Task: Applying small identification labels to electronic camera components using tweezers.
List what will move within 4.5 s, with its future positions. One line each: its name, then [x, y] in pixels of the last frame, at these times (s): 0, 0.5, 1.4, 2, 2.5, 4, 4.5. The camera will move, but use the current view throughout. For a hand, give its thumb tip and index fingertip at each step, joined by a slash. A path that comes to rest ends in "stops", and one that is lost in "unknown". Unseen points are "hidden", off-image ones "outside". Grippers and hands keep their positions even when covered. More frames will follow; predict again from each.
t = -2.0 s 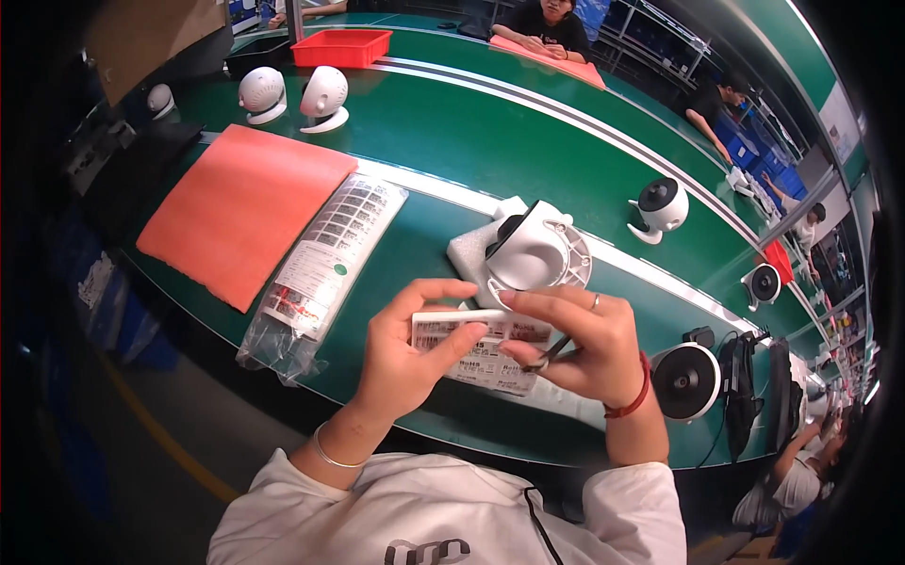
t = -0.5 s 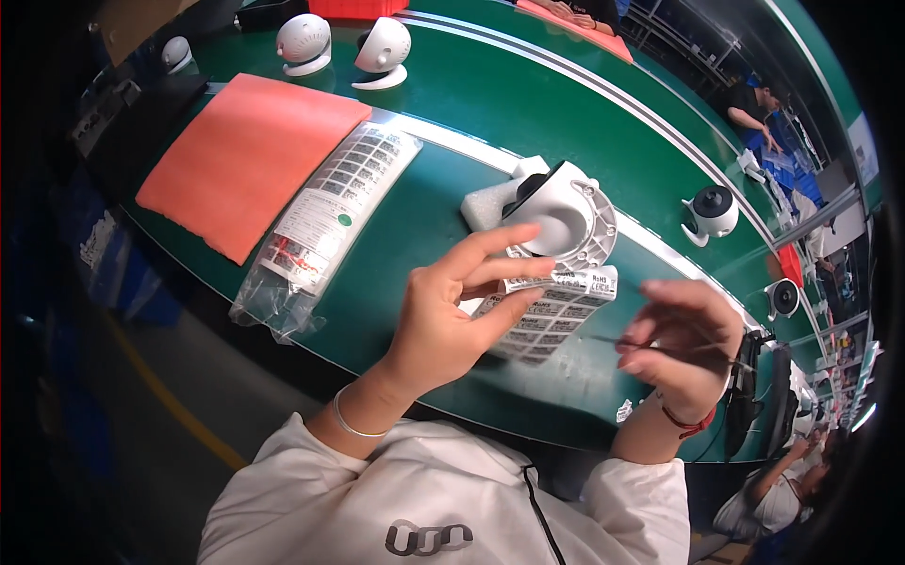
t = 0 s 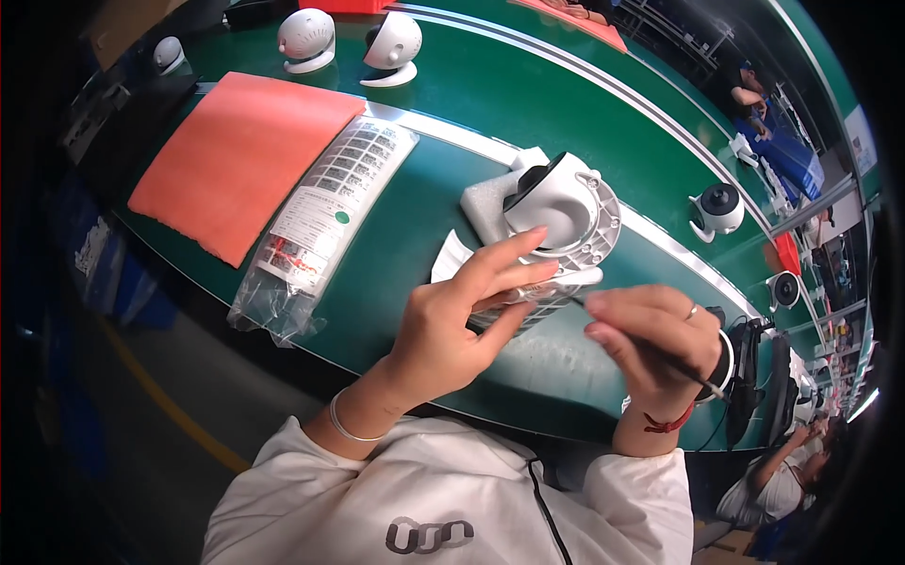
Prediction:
printed label sheet: [530, 304] [492, 362] [486, 373] [485, 370] [487, 372] [488, 378] [490, 367]
black tweezers: [648, 349] [590, 349] [585, 308] [573, 312] [590, 158] [557, 96] [619, 62]
white round camera with stand: [561, 215] [561, 215] [561, 215] [561, 215] [560, 216] [657, 148] [657, 148]
white round camera with stand: [392, 48] [392, 48] [392, 48] [392, 48] [392, 48] [538, 88] [578, 90]
left hand: [527, 308]/[537, 230] [479, 353]/[481, 301] [475, 364]/[482, 329] [476, 363]/[483, 332] [484, 361]/[489, 335] [488, 368]/[493, 339] [482, 359]/[488, 326]
right hand: [590, 324]/[603, 304] [562, 322]/[571, 307] [552, 294]/[557, 277] [551, 287]/[558, 276] [580, 193]/[577, 176] [547, 116]/[574, 68] [593, 104]/[597, 59]

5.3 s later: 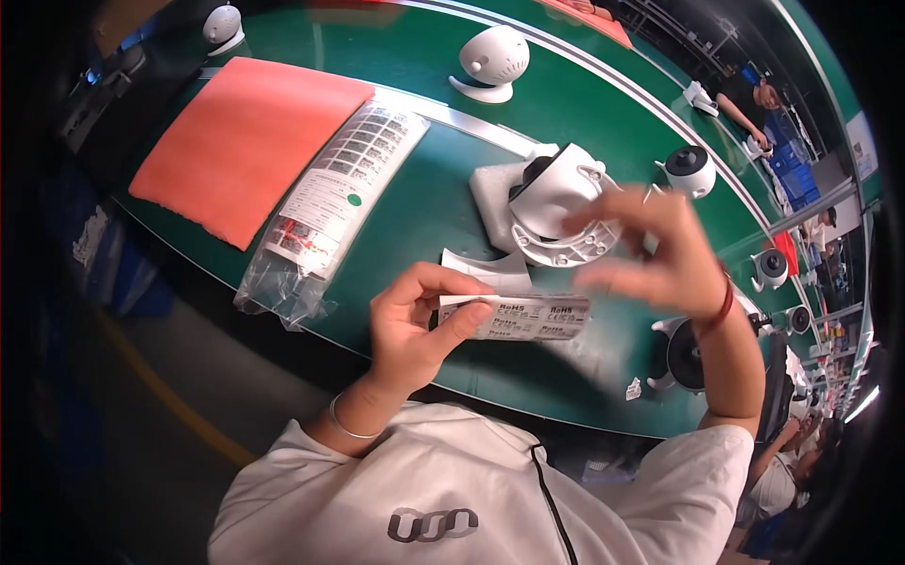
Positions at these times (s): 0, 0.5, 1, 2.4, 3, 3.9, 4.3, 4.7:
printed label sheet: [516, 318] [516, 346] [529, 330] [488, 350] [492, 349] [487, 356] stops
black tweezers: [632, 237] [722, 337] [644, 359] [578, 318] [575, 314] [586, 136] [577, 75] [595, 106]
white round camera with stand: [563, 206] [563, 206] [563, 206] [563, 206] [563, 206] [570, 194] [587, 83] [608, 83]
left hand: [485, 311]/[472, 288] [516, 323]/[518, 314] [524, 318]/[530, 292] [484, 340]/[486, 296] [489, 340]/[492, 298] [492, 342]/[494, 311] stops
right hand: [581, 268]/[581, 227] [704, 306]/[659, 317] [601, 372]/[615, 324] [556, 293]/[558, 279] [550, 284]/[557, 271] [562, 181]/[568, 136] [557, 101]/[594, 64] [586, 116]/[613, 90]

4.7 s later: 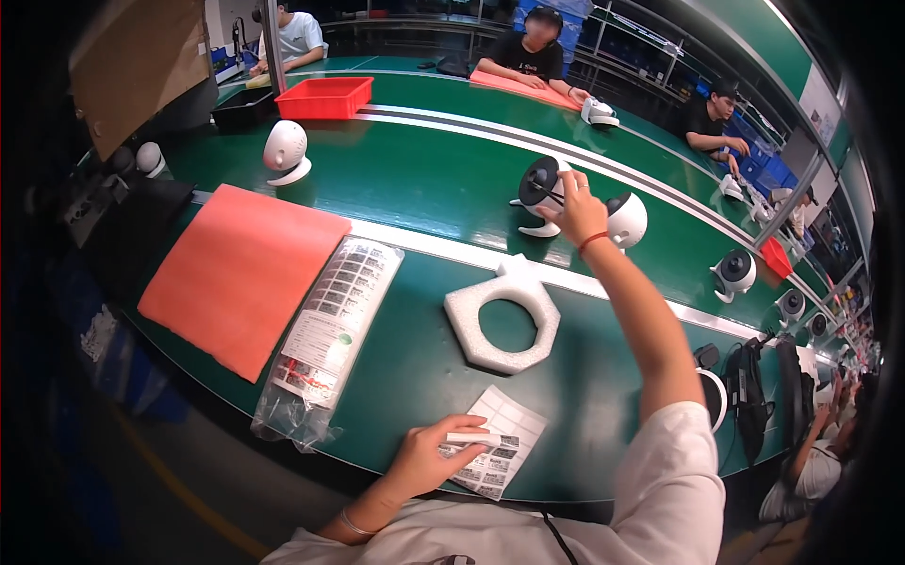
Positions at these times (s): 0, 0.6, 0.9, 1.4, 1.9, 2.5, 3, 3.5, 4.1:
printed label sheet: [482, 460] [482, 457] [485, 457] [480, 446] [482, 424] [488, 415] [488, 406] [479, 385] [459, 441]
black tweezers: [552, 196] [576, 223] [592, 241] [625, 282] [594, 316] [548, 412] [689, 393] [625, 387] [591, 422]
white round camera with stand: [546, 194] [575, 226] stops
white round camera with stand: [624, 222] [632, 231] [649, 227] [562, 280] [515, 319] [528, 315] stops
left hand: [485, 447]/[481, 420] [484, 446]/[480, 420] [485, 446]/[481, 420] [479, 436]/[470, 414] [472, 415]/[466, 404] [491, 411]/[462, 363] [488, 393]/[453, 342] [483, 368]/[439, 310] [462, 426]/[447, 378]
right hand: [545, 209]/[565, 176] [631, 284]/[631, 263] [641, 264]/[648, 253] [608, 304]/[615, 282] [562, 347]/[578, 299] [518, 409]/[524, 395] [663, 363]/[643, 362] [583, 388]/[592, 353] [579, 413]/[572, 407]

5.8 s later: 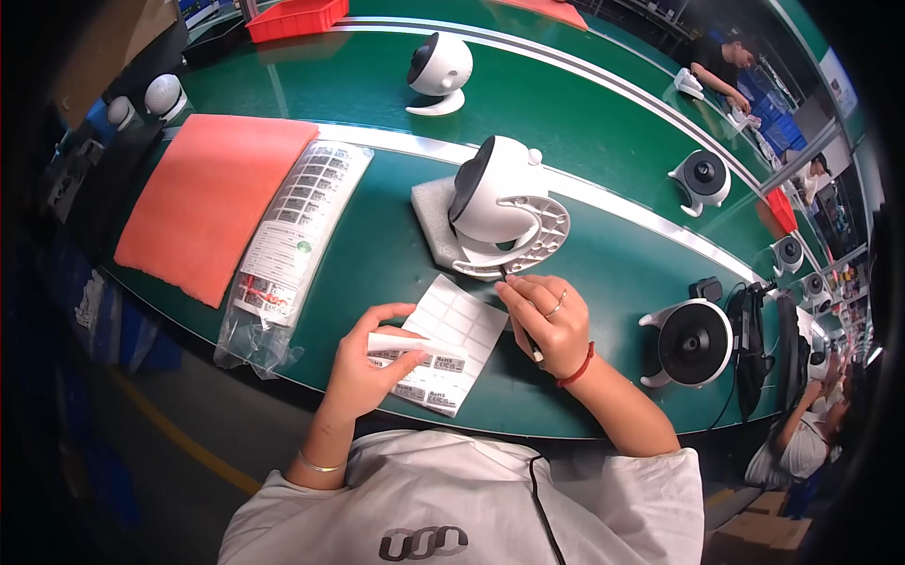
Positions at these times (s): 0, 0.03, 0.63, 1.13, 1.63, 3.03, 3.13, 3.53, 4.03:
printed label sheet: [427, 373] [427, 372] [425, 370] [428, 373] [427, 374] [421, 341] [428, 343] [459, 354] [478, 364]
black tweezers: [522, 315] [522, 314] [550, 193] [604, 135] [575, 147] [563, 203] [566, 203] [527, 378] [551, 377]
white round camera with stand: [506, 206] [506, 206] [500, 204] [628, 119] [627, 126] [646, 154] stops
white round camera with stand: [438, 72] [438, 72] [438, 72] [438, 72] [438, 72] [493, 203] [497, 217] stops
left hand: [423, 356]/[410, 311] [422, 356]/[410, 311] [424, 352]/[412, 312] [430, 356]/[420, 315] [429, 358]/[421, 320] [403, 333]/[391, 299] [406, 328]/[398, 301] [439, 338]/[437, 330] [457, 354]/[460, 339]
right hand: [515, 316]/[503, 288] [517, 315]/[506, 287] [547, 219]/[547, 182] [624, 149]/[630, 146] [578, 155]/[583, 147] [548, 229]/[555, 208] [543, 232]/[554, 202] [501, 377]/[494, 323] [518, 361]/[518, 353]

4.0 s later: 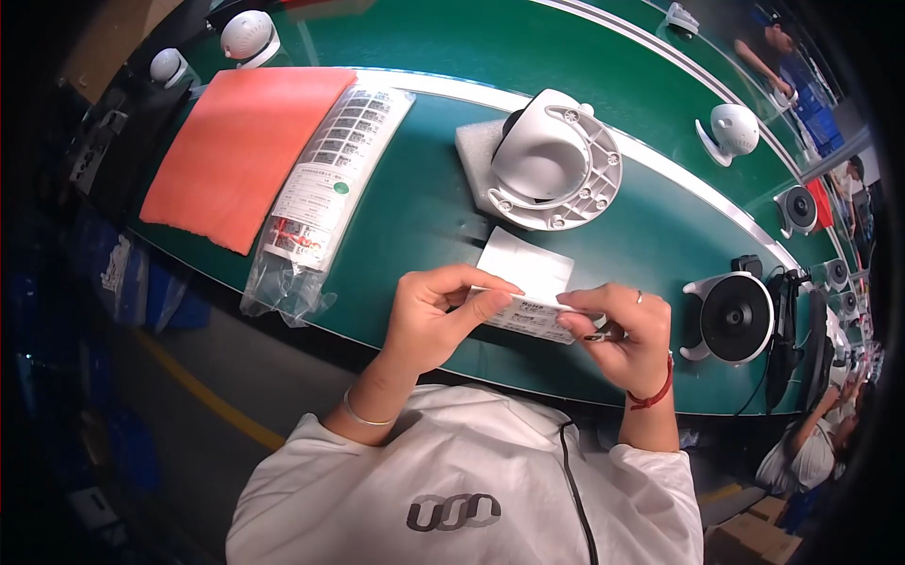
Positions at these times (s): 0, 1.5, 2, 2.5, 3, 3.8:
printed label sheet: [526, 315] [524, 298] [525, 302] [513, 313] [503, 324] [504, 323]
black tweezers: [601, 335] [605, 354] [605, 364] [611, 326] [579, 297] [598, 259]
left hand: [505, 303]/[509, 287] [504, 293]/[518, 268] [497, 301]/[524, 248] [495, 307]/[489, 241] [479, 318]/[473, 262] [479, 320]/[477, 267]
right hand: [568, 315]/[569, 306] [563, 347]/[565, 321] [561, 356]/[563, 331] [590, 319]/[584, 285] [562, 289]/[555, 246] [568, 251]/[571, 227]

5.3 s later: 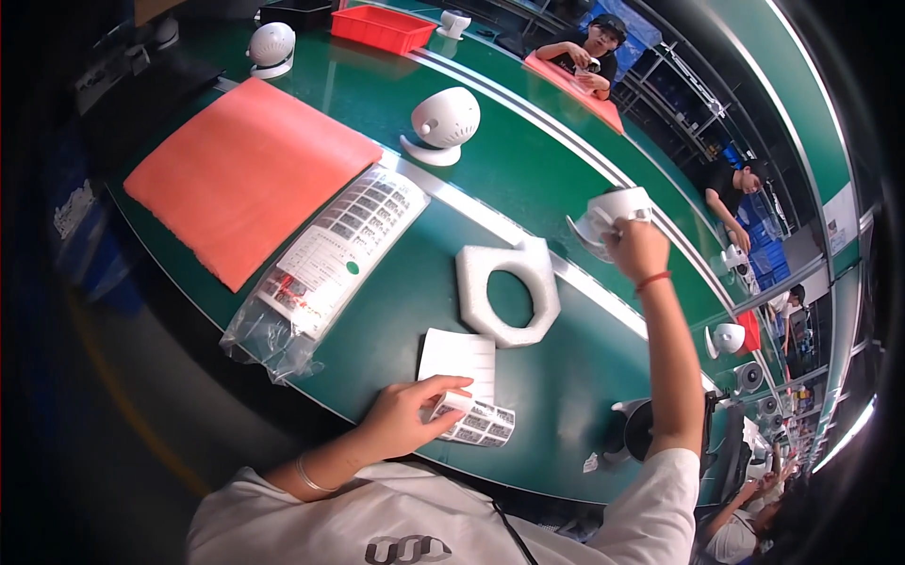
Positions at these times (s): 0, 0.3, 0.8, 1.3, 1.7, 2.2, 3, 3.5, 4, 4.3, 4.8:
printed label sheet: [474, 420] [473, 419] [472, 419] [472, 417] [472, 416] [470, 418] [468, 418] [500, 392] [487, 404] [491, 402] [493, 386]
black tweezers: [617, 230] [592, 236] [470, 197] [479, 190] [517, 183] [611, 285] [596, 293] [545, 416] [599, 417] [631, 403] [574, 427]
white round camera with stand: [612, 222] [624, 228] [638, 232] stops
white round camera with stand: [443, 123] [443, 123] [443, 123] [493, 146] [545, 159] [564, 271] [546, 299] stops
right hand: [608, 238]/[613, 235] [591, 248]/[598, 250] [480, 204]/[475, 183] [481, 201]/[491, 185] [529, 185]/[541, 180] [586, 309]/[594, 293] [567, 315]/[564, 291] [515, 405]/[531, 374] [569, 390]/[557, 383] [631, 388]/[612, 381] [541, 417]/[553, 396]

